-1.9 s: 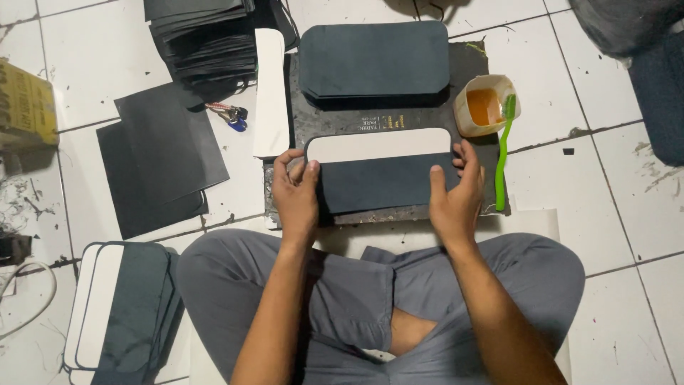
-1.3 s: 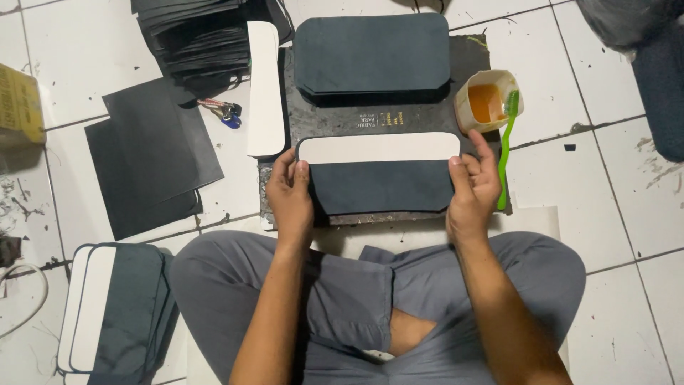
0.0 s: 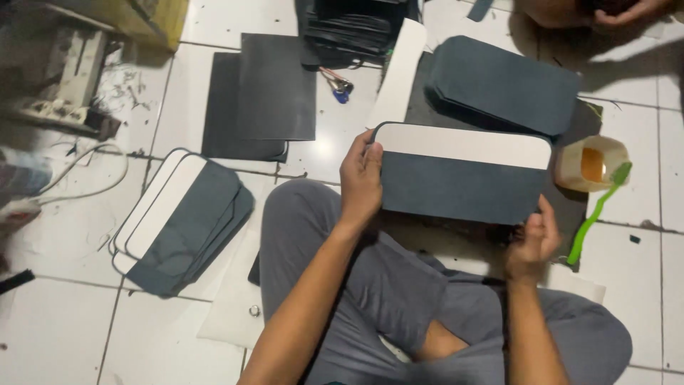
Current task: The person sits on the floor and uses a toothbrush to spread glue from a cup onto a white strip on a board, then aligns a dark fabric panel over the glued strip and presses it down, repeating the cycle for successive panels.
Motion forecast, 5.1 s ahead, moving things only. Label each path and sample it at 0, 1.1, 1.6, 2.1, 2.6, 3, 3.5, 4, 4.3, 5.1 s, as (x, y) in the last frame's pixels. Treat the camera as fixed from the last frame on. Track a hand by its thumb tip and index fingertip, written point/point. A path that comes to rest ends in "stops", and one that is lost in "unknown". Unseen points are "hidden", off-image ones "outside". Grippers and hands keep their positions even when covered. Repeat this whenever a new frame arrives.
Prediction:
dark fabric panel with white strip: (462, 173) (194, 215) stops
white strip: (400, 75) (400, 75) (400, 75) (400, 75) (400, 75) (400, 75) (411, 79) (410, 81) (411, 79) (488, 163)
left hand: (376, 146)/(382, 132) (285, 192)/(290, 181) (474, 161)/(479, 152) (472, 156)/(478, 152) (470, 154)/(478, 149) (421, 128)/(425, 112) (398, 125)/(397, 106) (397, 124)/(394, 105) (398, 119)/(395, 102) (456, 172)/(464, 155)
right hand: (535, 220)/(534, 197) (510, 212)/(512, 200) (493, 207)/(491, 201) (492, 208)/(489, 200) (485, 209)/(482, 200) (485, 209)/(481, 202) (484, 210)/(480, 202) (483, 210)/(480, 204) (483, 209)/(480, 203) (511, 201)/(515, 201)

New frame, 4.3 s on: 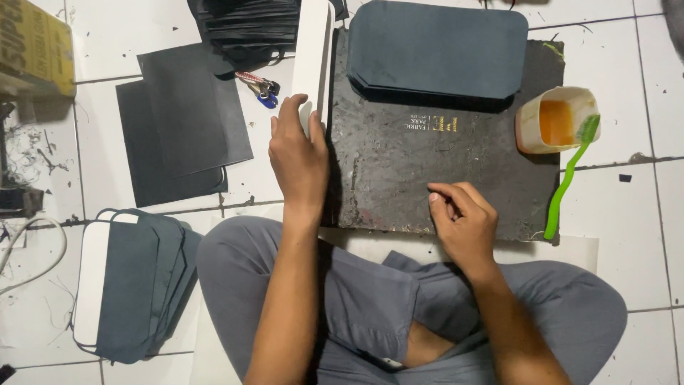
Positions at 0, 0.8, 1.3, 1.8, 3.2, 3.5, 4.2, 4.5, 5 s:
white strip: (311, 66) (424, 145) (427, 162) (428, 154) (432, 154) (429, 153) (429, 158) (432, 159) (435, 164)
green toothbrush: (568, 174) (568, 174) (568, 174) (574, 166) (633, 153) (620, 174) (682, 172) (623, 178) (550, 175)
left hand: (314, 117)/(302, 97) (390, 167)/(392, 147) (402, 174)/(409, 144) (405, 166)/(409, 138) (413, 156)/(413, 140) (402, 155)/(400, 137) (405, 175)/(406, 153) (395, 183)/(412, 158) (404, 181)/(414, 171)
right hand: (435, 195)/(430, 189) (461, 183)/(467, 179) (475, 168)/(497, 151) (551, 181)/(587, 167) (671, 171)/(664, 148) (646, 194)/(639, 181) outside (632, 213)/(645, 185) (553, 207)/(558, 189)

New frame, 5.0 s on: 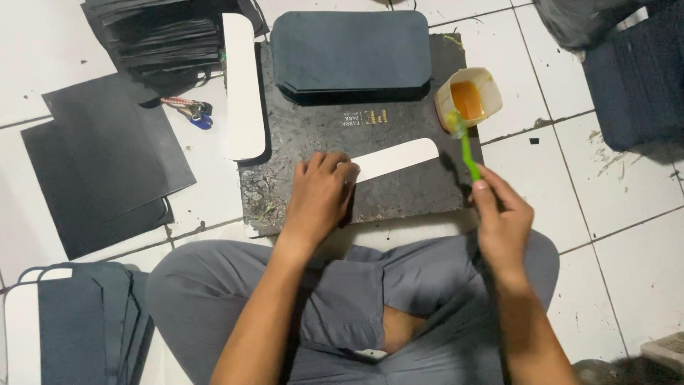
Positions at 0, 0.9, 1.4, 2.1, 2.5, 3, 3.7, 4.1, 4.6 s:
green toothbrush: (468, 158) (447, 174) (413, 185) (355, 207) (349, 207) (356, 208) (418, 187) (380, 199) (455, 162)
left hand: (349, 185)/(356, 173) (345, 187)/(354, 171) (318, 172)/(339, 148) (279, 155)/(313, 136) (269, 154)/(301, 136) (257, 153)/(284, 136) (260, 155)/(280, 131) (267, 155)/(287, 133) (273, 153)/(293, 132)
right hand: (477, 184)/(477, 168) (455, 189)/(451, 173) (420, 202)/(415, 186) (365, 223)/(360, 205) (362, 220)/(354, 205) (372, 214)/(359, 208) (431, 202)/(428, 187) (392, 212)/(386, 197) (463, 176)/(460, 160)

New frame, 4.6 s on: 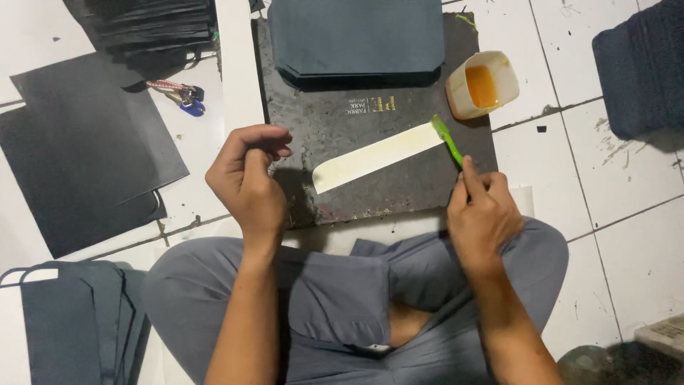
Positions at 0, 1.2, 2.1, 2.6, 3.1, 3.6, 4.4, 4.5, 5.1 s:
green toothbrush: (458, 159) (405, 200) (402, 187) (414, 183) (377, 192) (401, 189) (462, 174) (469, 174) (506, 126)
left hand: (266, 155)/(287, 132) (293, 152)/(321, 134) (282, 150)/(307, 130) (278, 150)/(303, 130) (277, 152)/(302, 133) (278, 154)/(303, 133) (285, 163)/(310, 143) (294, 172)/(316, 149) (301, 190)/(306, 170)
right hand: (466, 174)/(463, 158) (415, 218)/(412, 201) (411, 201)/(406, 187) (428, 197)/(425, 182) (387, 206)/(383, 193) (410, 205)/(408, 188) (471, 186)/(467, 174) (476, 189)/(476, 176) (503, 156)/(513, 135)

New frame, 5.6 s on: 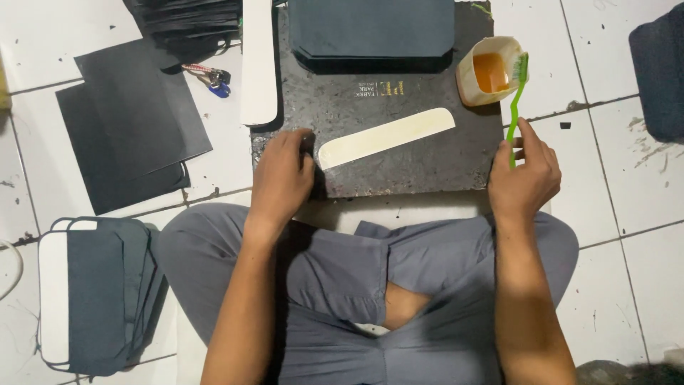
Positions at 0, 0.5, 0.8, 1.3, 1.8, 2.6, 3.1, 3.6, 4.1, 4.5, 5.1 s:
green toothbrush: (514, 110) (501, 114) (491, 116) (486, 114) stops
left hand: (306, 159)/(309, 133) (306, 159)/(309, 135) (306, 158)/(309, 136) (299, 158)/(310, 150) (299, 155)/(312, 152) (303, 153)/(313, 154) (303, 155)/(312, 156) (296, 152)/(309, 147) (303, 155)/(314, 153) (301, 148)/(312, 153) (312, 151)/(318, 151)
right hand: (504, 146)/(519, 121) (485, 147)/(504, 122) (475, 149)/(495, 122) (441, 153)/(466, 113) (442, 155)/(462, 118) (442, 150)/(470, 119) (439, 149)/(466, 119) (443, 149)/(459, 122) (438, 154)/(452, 128) stops

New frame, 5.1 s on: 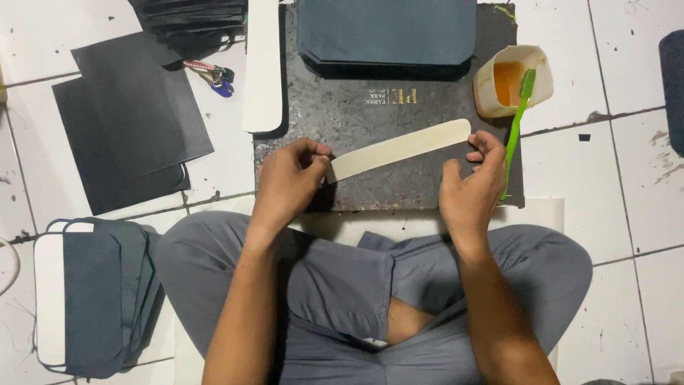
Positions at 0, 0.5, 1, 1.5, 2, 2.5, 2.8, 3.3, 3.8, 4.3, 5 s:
white strip: (399, 150) (396, 139) (358, 49) (320, 22) (287, 13) (310, 24) (312, 27) (330, 35) (425, 82) (407, 93) (429, 123)
plain dark fabric panel: (386, 25) (386, 25) (386, 25) (380, 26) (393, 128) (382, 164) (382, 164) (390, 163) stops
left hand: (323, 163)/(329, 162) (319, 154)/(325, 158) (274, 119)/(282, 117) (254, 115)/(261, 112) (237, 115)/(245, 110) (251, 116)/(259, 111) (254, 117)/(260, 111) (269, 117)/(275, 111) (357, 155)/(361, 152) (391, 178)/(393, 174) (317, 134)/(323, 119)
right hand: (456, 166)/(479, 136) (454, 164)/(486, 134) (401, 94)/(406, 84) (389, 66)/(383, 59) (405, 156)/(400, 148) (380, 198)/(378, 189) (381, 196)/(376, 192) (377, 204)/(378, 195) (376, 180)/(382, 179) (428, 187)/(432, 187) (515, 166)/(528, 161)

